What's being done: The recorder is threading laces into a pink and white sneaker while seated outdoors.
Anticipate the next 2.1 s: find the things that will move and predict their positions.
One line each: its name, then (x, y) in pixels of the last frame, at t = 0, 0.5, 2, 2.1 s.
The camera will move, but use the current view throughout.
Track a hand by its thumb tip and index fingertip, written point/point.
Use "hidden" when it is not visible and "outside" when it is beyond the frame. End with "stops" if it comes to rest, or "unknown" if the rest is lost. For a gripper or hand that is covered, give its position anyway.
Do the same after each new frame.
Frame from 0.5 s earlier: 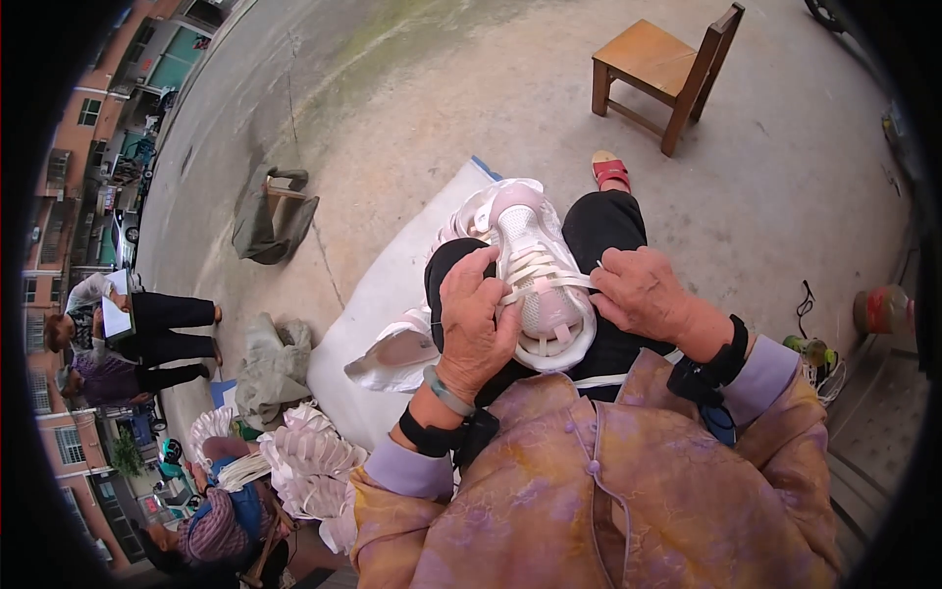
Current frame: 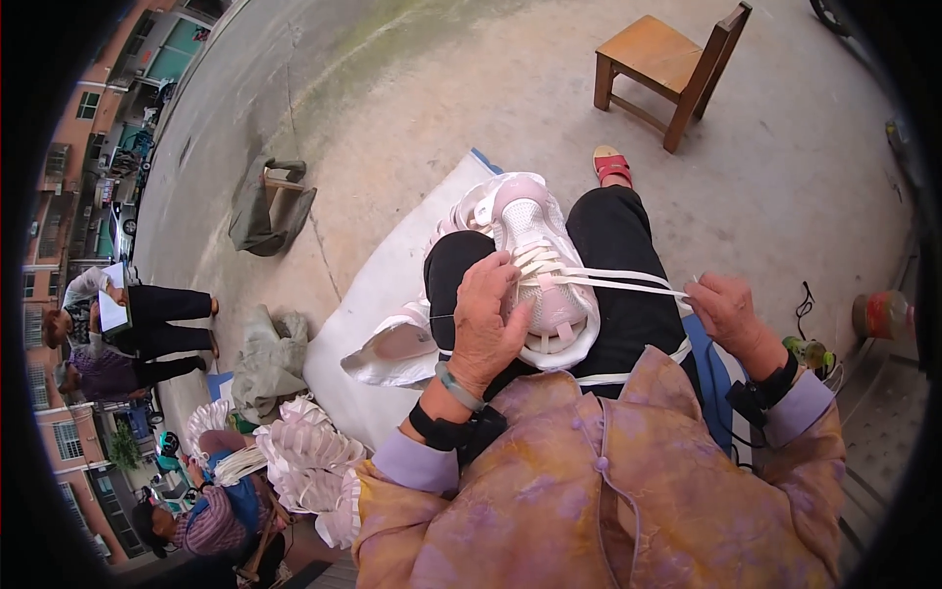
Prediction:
white shoelace: (596, 277) (594, 278) (533, 260) (533, 261)
left hand: (527, 304)/(519, 273) (522, 310)/(522, 293) (527, 299)/(525, 277) (527, 298)/(525, 276)
right hand: (698, 304)/(695, 294) (598, 192)/(589, 187) (566, 290)/(559, 273) (566, 289)/(558, 273)

